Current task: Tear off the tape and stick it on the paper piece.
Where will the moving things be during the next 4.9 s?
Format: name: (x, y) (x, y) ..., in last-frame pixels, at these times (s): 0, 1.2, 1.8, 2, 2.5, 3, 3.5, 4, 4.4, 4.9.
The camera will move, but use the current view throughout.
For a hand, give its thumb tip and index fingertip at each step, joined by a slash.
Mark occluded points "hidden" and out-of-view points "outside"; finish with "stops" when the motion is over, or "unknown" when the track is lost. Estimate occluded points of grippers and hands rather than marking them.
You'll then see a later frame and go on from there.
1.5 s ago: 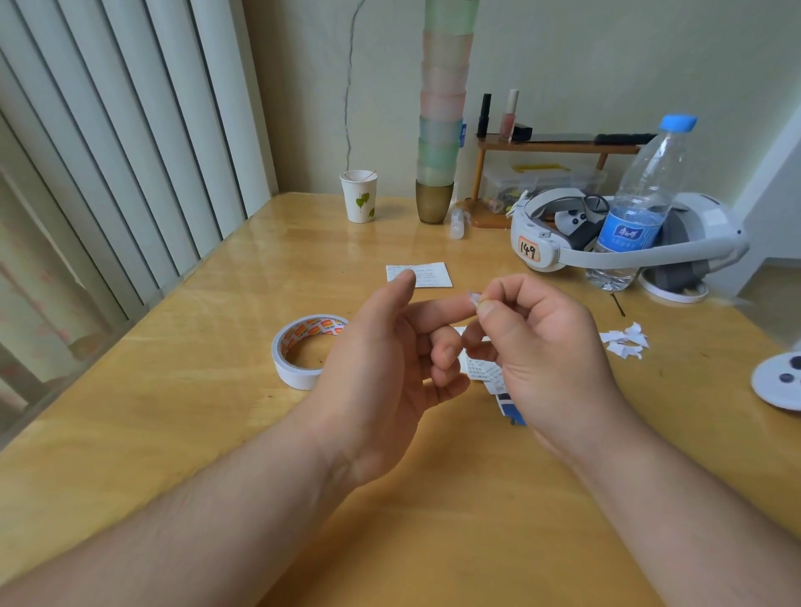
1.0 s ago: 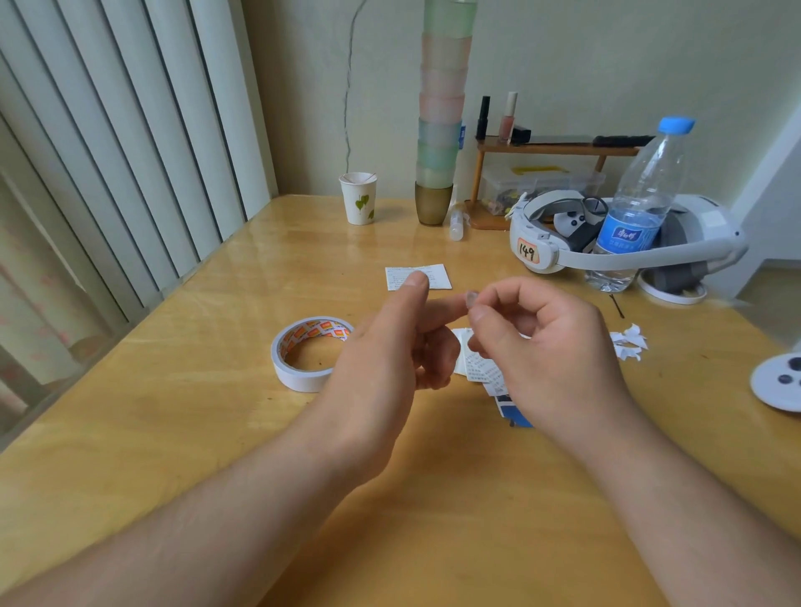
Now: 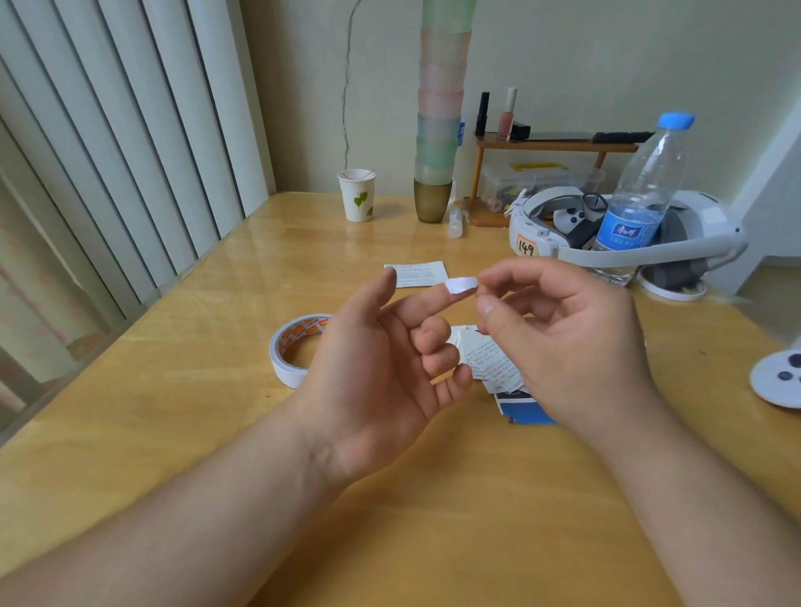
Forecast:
white tape backing strip: (461, 285) (468, 297) (467, 302) (468, 303) (468, 304) (464, 304) (465, 304) hidden hidden hidden
small clear adhesive tape piece: (461, 285) (468, 297) (467, 302) (468, 303) (468, 304) (464, 304) (465, 304) hidden hidden hidden
left hand: (405, 277)/(480, 293) (416, 278)/(485, 311) (414, 276)/(486, 312) (423, 280)/(489, 317) (421, 282)/(485, 320) (424, 283)/(479, 318) (424, 282)/(476, 316) (457, 327)/(476, 334) (450, 330)/(467, 343) (450, 321)/(473, 339)
right hand: (480, 302)/(479, 282) (485, 307)/(479, 308) (485, 310)/(480, 313) (487, 310)/(480, 319) (486, 314)/(484, 320) (477, 314)/(474, 321) (484, 306)/(485, 312) (472, 317)/(461, 310) (473, 324)/(472, 330) (477, 310)/(473, 317)

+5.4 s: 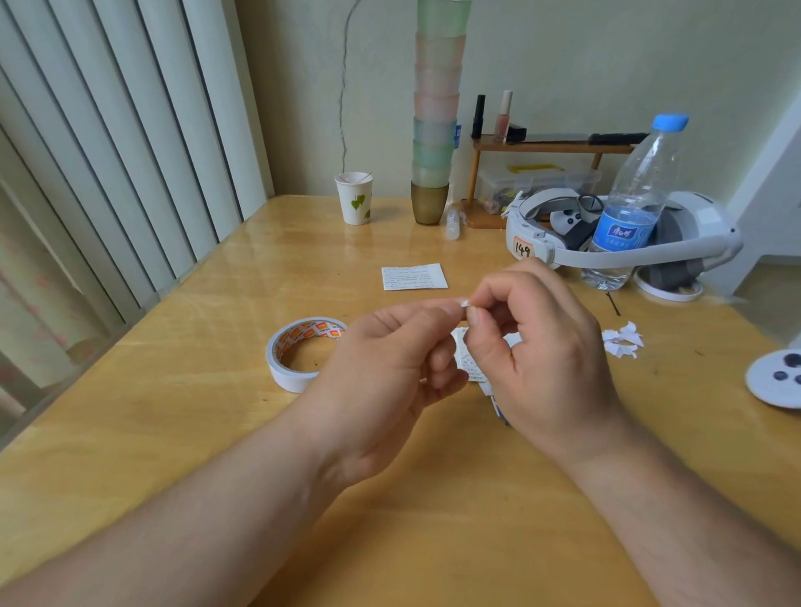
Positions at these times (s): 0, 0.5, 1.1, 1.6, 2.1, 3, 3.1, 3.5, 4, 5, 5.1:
white tape backing strip: (464, 303) (458, 299) (463, 301) (444, 312) (452, 297) (452, 303) (447, 299) (450, 304) stops
small clear adhesive tape piece: (464, 303) (458, 299) (463, 301) (444, 312) (452, 297) (452, 303) (447, 299) (450, 304) stops
left hand: (460, 313)/(486, 325) (448, 303)/(478, 304) (449, 303)/(482, 295) (441, 318)/(473, 320) (434, 295)/(465, 286) (445, 307)/(476, 297) (440, 300)/(467, 296) (437, 307)/(475, 299) (439, 308)/(470, 301) (448, 304)/(473, 294) (444, 301)/(469, 292)
right hand: (482, 302)/(480, 307) (476, 296)/(477, 293) (466, 307)/(465, 311) (459, 316)/(454, 325) (462, 306)/(457, 304) (445, 306)/(447, 318) (446, 301)/(444, 316) (459, 302)/(442, 305) (458, 304)/(461, 317) (453, 309)/(461, 314) (451, 308)/(457, 313)

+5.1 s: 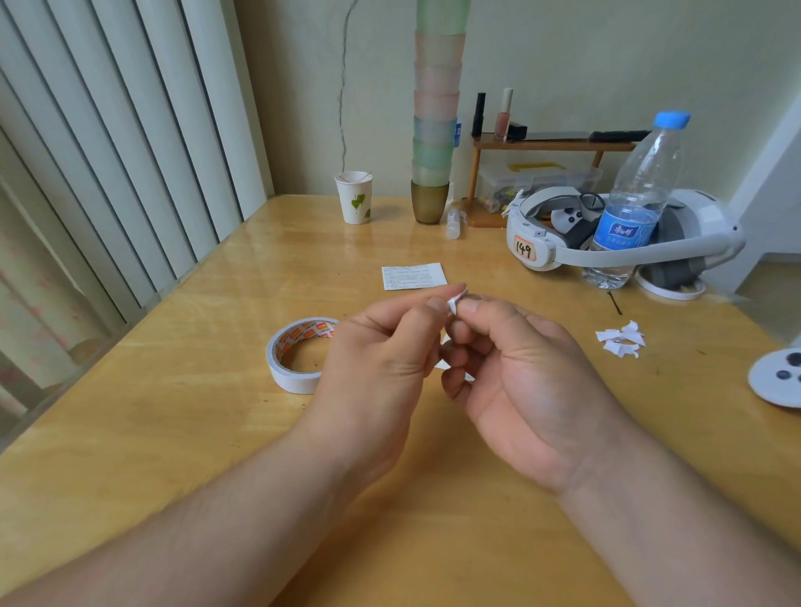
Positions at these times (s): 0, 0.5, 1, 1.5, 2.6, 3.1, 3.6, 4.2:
white tape backing strip: (454, 303) (460, 314) (460, 307) (456, 305) (461, 311) (464, 316) (464, 297) (449, 319)
left hand: (444, 301)/(470, 292) (441, 315)/(470, 303) (446, 314)/(476, 302) (439, 304)/(472, 300) (440, 311)/(470, 301) (443, 316)/(475, 305) (447, 306)/(485, 305) (398, 292)/(459, 295)
right hand: (451, 308)/(457, 313) (452, 313)/(464, 319) (451, 315)/(461, 321) (454, 300)/(462, 319) (460, 308)/(463, 312) (462, 315)/(464, 315) (470, 309)/(483, 316) (470, 318)/(469, 339)

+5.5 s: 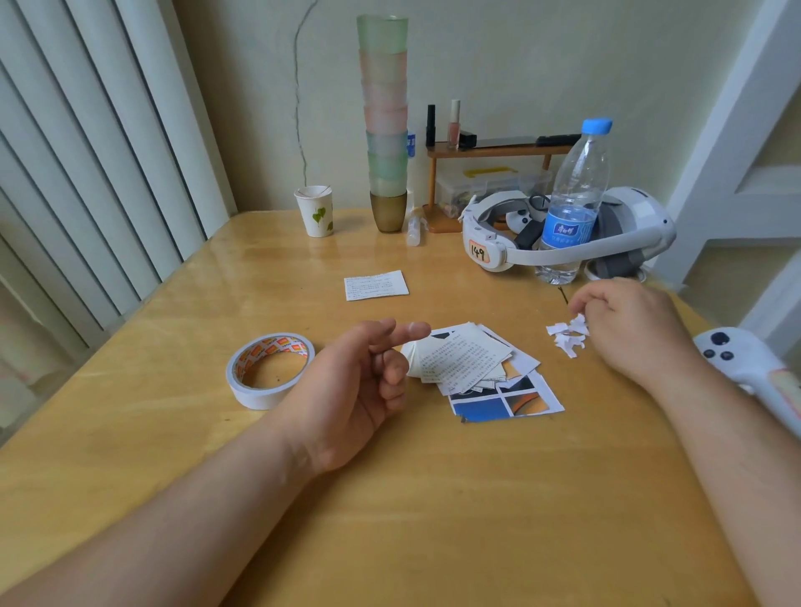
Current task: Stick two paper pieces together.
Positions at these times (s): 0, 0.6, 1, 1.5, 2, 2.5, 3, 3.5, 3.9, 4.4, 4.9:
small clear adhesive tape piece: (417, 329) (418, 325) (415, 324) (416, 316) (418, 325) (417, 301) (403, 292) hidden hidden hidden hidden
paper piece with dense text: (467, 360) (470, 352) (484, 348) (483, 283) (466, 335) (455, 339) (437, 349) (445, 352) (451, 350) (466, 360) (468, 348)
left hand: (396, 325)/(434, 334) (396, 318)/(433, 329) (393, 319)/(431, 328) (372, 303)/(433, 317) (377, 309)/(437, 327) (409, 325)/(427, 301) (417, 353)/(415, 284) (413, 368)/(447, 328) (442, 390)/(454, 339) (450, 433)/(456, 344) (469, 406)/(466, 320)
right hand: (599, 298)/(569, 311) (464, 353)/(489, 334) (497, 331)/(507, 330) (509, 280)/(507, 263) (487, 334)/(475, 277) (469, 356)/(470, 343) (450, 342)/(438, 324) (464, 338)/(450, 335) (472, 337)/(451, 335) (474, 340)/(456, 342) (474, 327)/(461, 330)

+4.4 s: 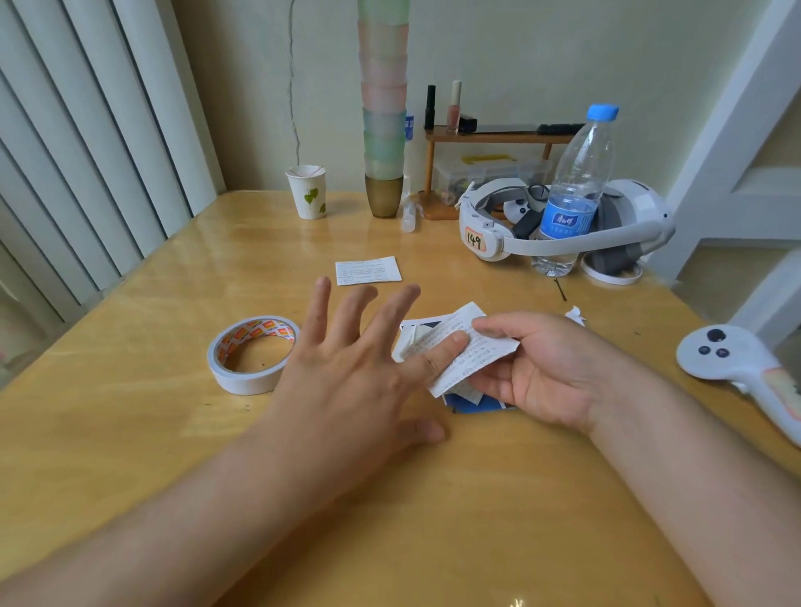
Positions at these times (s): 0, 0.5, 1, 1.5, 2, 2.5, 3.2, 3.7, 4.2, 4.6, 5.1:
small clear adhesive tape piece: hidden hidden hidden hidden hidden hidden hidden (439, 343) (454, 325) (444, 324) (406, 296)
paper piece with dense text: (461, 349) (465, 336) (462, 317) (459, 336) (460, 339) (460, 339) (441, 383) (435, 373) (455, 335) (434, 330) (397, 305)
left hand: (441, 424)/(450, 332) (462, 396)/(462, 307) (440, 393)/(430, 283) (415, 368)/(449, 320) (426, 370)/(460, 328) (442, 389)/(467, 321) (406, 336)/(451, 364) (430, 341)/(437, 359) (406, 295)/(442, 320) (406, 336)/(420, 336) (370, 312)/(384, 304)
right hand: (468, 329)/(449, 331) (469, 315)/(455, 319) (466, 309)/(457, 315) (468, 318)/(452, 324) (455, 355)/(443, 330) (459, 355)/(445, 324) (447, 382)/(431, 337) (444, 397)/(418, 344) (449, 369)/(439, 327) (457, 334)/(445, 334) (460, 360)/(474, 337)

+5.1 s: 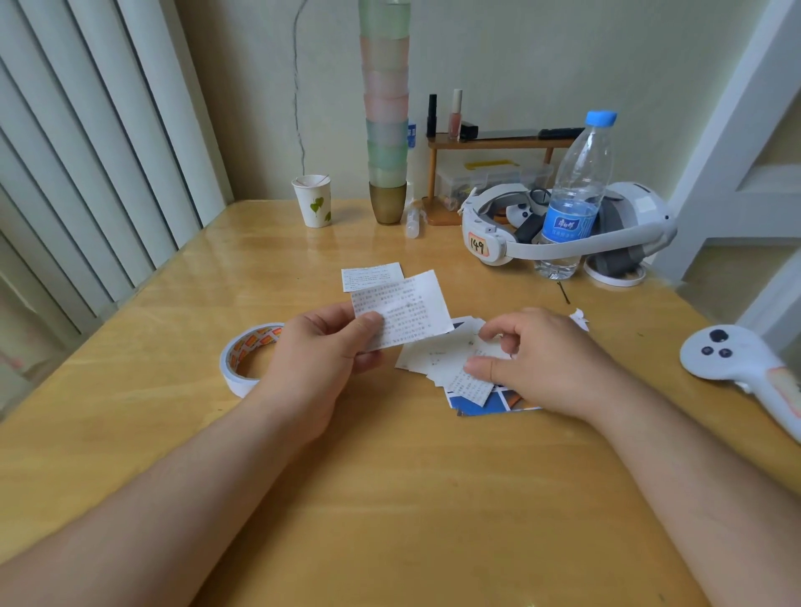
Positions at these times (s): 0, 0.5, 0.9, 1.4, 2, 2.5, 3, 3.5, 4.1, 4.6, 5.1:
paper piece with dense text: (402, 310) (410, 315) (409, 315) (419, 324) (441, 335) hidden hidden hidden hidden hidden hidden
paper piece with text and red mark: (466, 363) (476, 362) (496, 344) (482, 284) (446, 325) (446, 326) (446, 327) (449, 332) (450, 337) (440, 339) (435, 327)
left hand: (375, 318)/(389, 310) (382, 322)/(398, 316) (380, 320)/(398, 325) (385, 324)/(408, 331) (400, 328)/(438, 329) (412, 323)/(440, 349) (411, 323)/(419, 368) (413, 325)/(426, 365) (438, 339)/(449, 327) (425, 335)/(436, 326) (420, 331)/(432, 315)
right hand: (465, 364)/(478, 341) (471, 369)/(473, 331) (513, 339)/(507, 336) (513, 291)/(498, 289) (465, 313)/(471, 330) (465, 314)/(475, 333) (463, 315)/(482, 322) (464, 321)/(481, 291) (447, 338)/(455, 296) (447, 334)/(436, 319) (450, 322)/(439, 313)

